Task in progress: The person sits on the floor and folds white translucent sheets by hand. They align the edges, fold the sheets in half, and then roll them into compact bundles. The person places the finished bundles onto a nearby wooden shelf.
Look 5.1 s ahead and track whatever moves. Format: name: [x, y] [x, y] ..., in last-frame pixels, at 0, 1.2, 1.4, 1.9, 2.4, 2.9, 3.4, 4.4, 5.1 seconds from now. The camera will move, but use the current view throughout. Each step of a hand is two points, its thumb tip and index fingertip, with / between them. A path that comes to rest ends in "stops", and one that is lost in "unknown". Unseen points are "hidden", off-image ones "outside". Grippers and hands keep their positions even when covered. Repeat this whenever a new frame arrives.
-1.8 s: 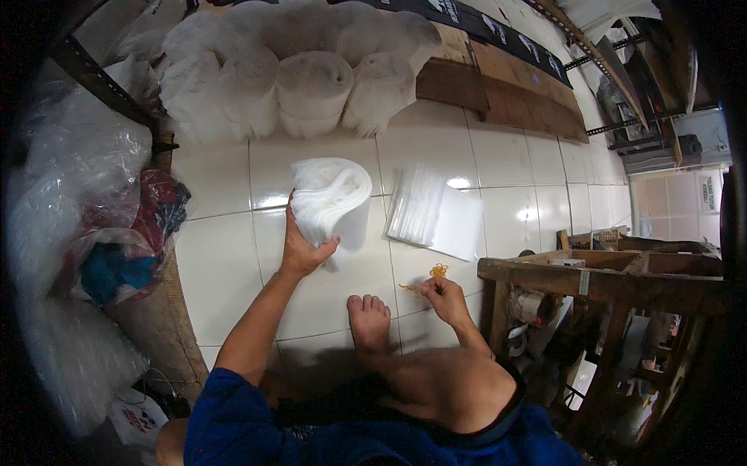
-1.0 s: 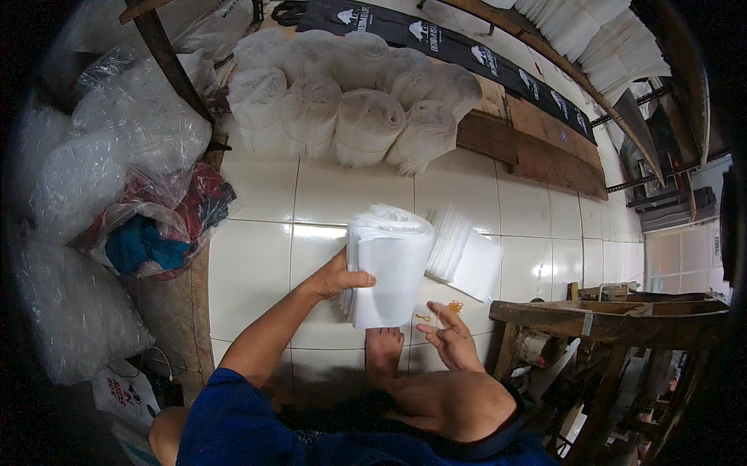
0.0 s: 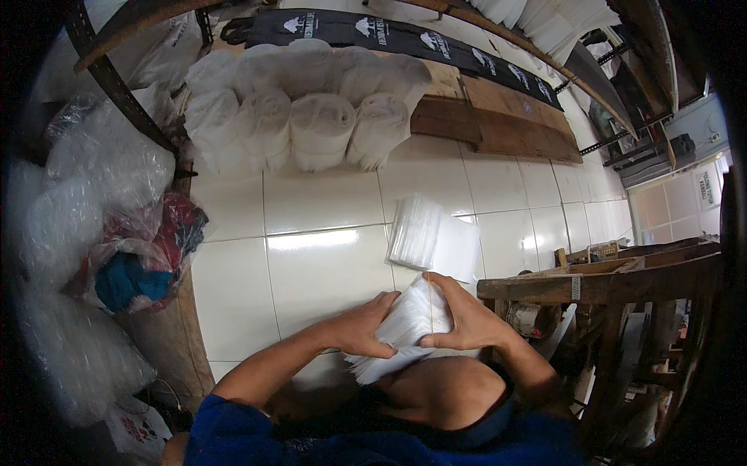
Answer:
rolled bundle of white plastic bags: [403, 326] [417, 311] [405, 283] [387, 266] [392, 231] [323, 238] [322, 240] [296, 245] [314, 244]
orange rubber band: [431, 308] [414, 328] [398, 304] [366, 290] hidden hidden hidden hidden hidden
left hand: [393, 353]/[401, 296] [388, 341]/[396, 292] [383, 303]/[374, 262] [363, 290]/[351, 239] [351, 284]/[338, 227] [349, 285]/[320, 239] [346, 285]/[314, 238] [327, 276]/[321, 254] [354, 285]/[319, 240]
right hand: [424, 346]/[430, 276] [430, 307]/[416, 313] [415, 331]/[416, 327] [376, 324]/[379, 318] [409, 252]/[389, 229] [340, 254]/[353, 202] [315, 245]/[336, 178] [315, 242]/[325, 198] [304, 239]/[323, 174]

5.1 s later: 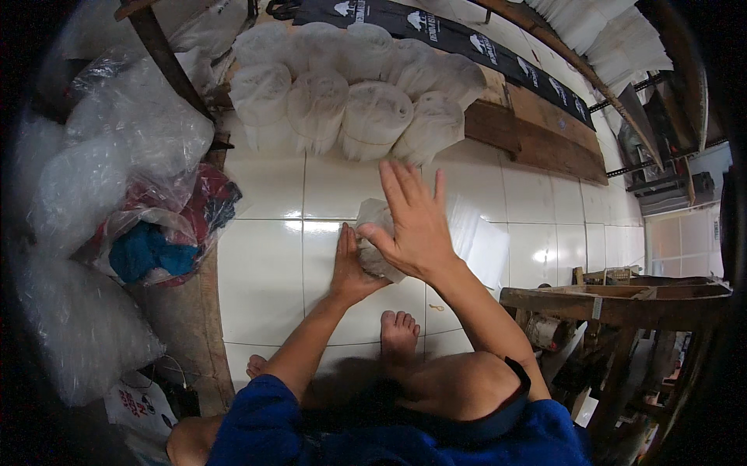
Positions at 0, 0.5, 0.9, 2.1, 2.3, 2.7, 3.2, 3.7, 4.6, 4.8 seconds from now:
rolled bundle of white plastic bags: [376, 236] [401, 215] [492, 164] [474, 139] stops
left hand: [390, 279]/[361, 229] [412, 252]/[385, 208] [483, 194]/[464, 150] [411, 220]/[416, 211] [426, 211]/[433, 210] unknown
right hand: [361, 230]/[389, 166] [384, 229]/[407, 173] [486, 146]/[497, 121] [484, 119]/[501, 105] [491, 172]/[497, 163] [435, 188]/[425, 195] unknown

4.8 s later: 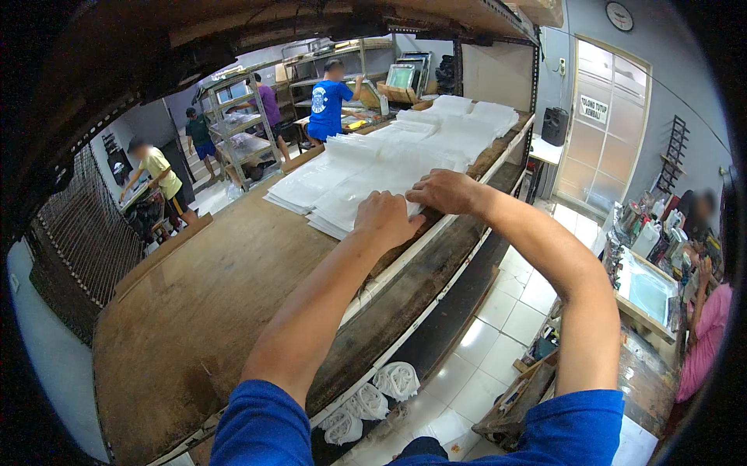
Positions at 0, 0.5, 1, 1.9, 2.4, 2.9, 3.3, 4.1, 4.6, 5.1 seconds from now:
stack of white plastic bags: [376, 192] [399, 198] [389, 295] outside outside outside outside stops
left hand: [420, 220]/[397, 209] [382, 214]/[382, 211] [332, 315]/[302, 235] outside outside outside outside outside outside outside
right hand: [422, 201]/[416, 200] [418, 213]/[406, 199] [420, 258]/[403, 237] outside outside outside outside/[404, 463] outside/[415, 465] outside outside

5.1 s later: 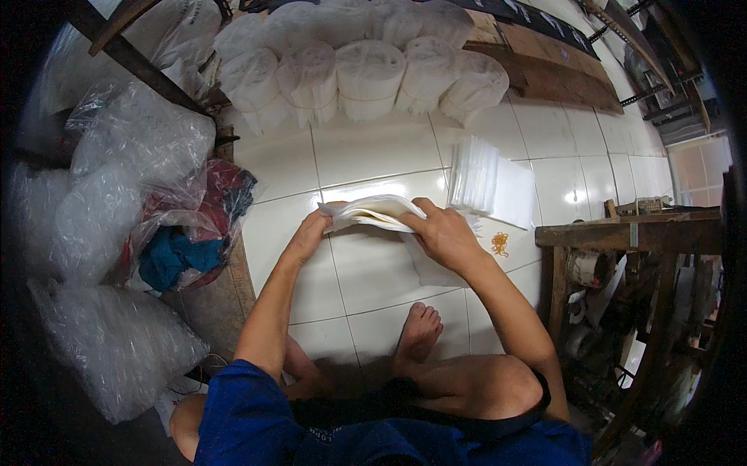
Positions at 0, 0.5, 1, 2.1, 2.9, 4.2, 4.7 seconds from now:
stack of white plastic bags: [388, 217] [383, 214] [375, 210] [389, 211] [395, 220] [415, 223] [393, 212]
left hand: [330, 218]/[343, 207] [341, 218]/[346, 219] [328, 216]/[340, 212] [355, 229]/[356, 214] [367, 230]/[362, 208] [356, 224]/[350, 219] [355, 222]/[356, 217]
right hand: [417, 233]/[409, 224] [408, 228]/[404, 218] [393, 223]/[395, 212] [424, 229]/[433, 221] [375, 230]/[366, 177] [329, 212]/[344, 150] [385, 203]/[410, 156]

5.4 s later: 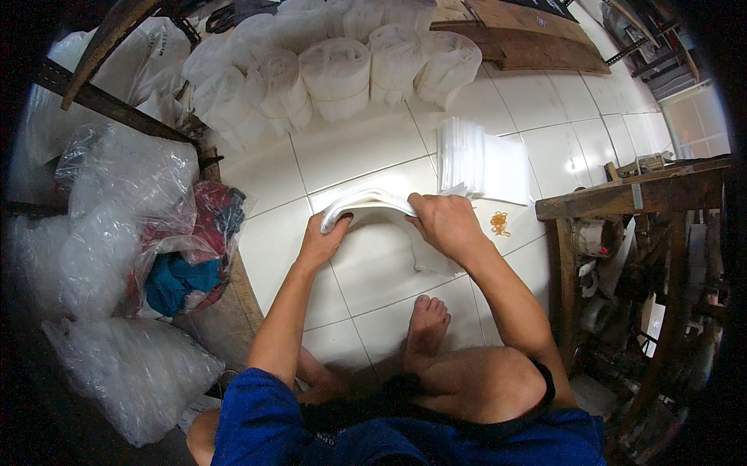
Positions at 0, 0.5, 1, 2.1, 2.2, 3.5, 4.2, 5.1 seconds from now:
stack of white plastic bags: [385, 204] [387, 208] [394, 216] [393, 235] [393, 235] [392, 212] [393, 206] [384, 198]
left hand: [346, 223]/[346, 212] [369, 230]/[355, 200] [368, 233]/[367, 214] [386, 251]/[373, 226] [385, 249]/[372, 227] [369, 223]/[370, 229] [363, 215]/[361, 205] [349, 199]/[356, 180]
right hand: [416, 217]/[421, 210] [395, 221]/[413, 183] [423, 210]/[425, 184] [354, 205]/[373, 147] [349, 205]/[367, 150] [367, 188]/[391, 121] [413, 207]/[413, 195] [448, 190]/[443, 153]

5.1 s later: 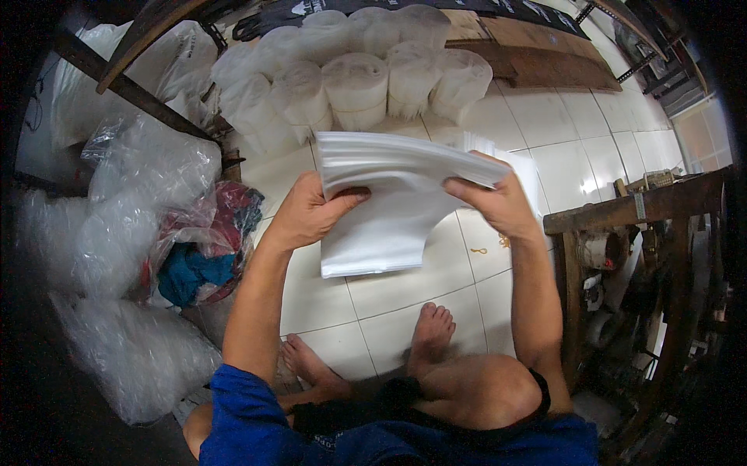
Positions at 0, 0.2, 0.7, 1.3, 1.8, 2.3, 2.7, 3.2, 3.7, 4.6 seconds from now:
stack of white plastic bags: [391, 198] [385, 211] [368, 217] [346, 247] [341, 247] [353, 244] [361, 242] [357, 237] [354, 239] [340, 223]
left hand: [359, 198]/[367, 182] [371, 209]/[376, 195] [358, 218]/[369, 201] [291, 271]/[275, 186] [335, 248]/[334, 176] [319, 228]/[329, 218] [328, 230]/[336, 216] [316, 223]/[324, 215] [319, 225]/[327, 219] [322, 228]/[327, 218]
right hand: [449, 192]/[446, 159] [429, 240]/[421, 157] [405, 217]/[393, 201] [393, 239]/[373, 230] [390, 238]/[375, 225] [405, 234]/[389, 218] [398, 266]/[401, 253] [398, 266]/[397, 251] [387, 269]/[387, 247] [359, 242]/[350, 191]

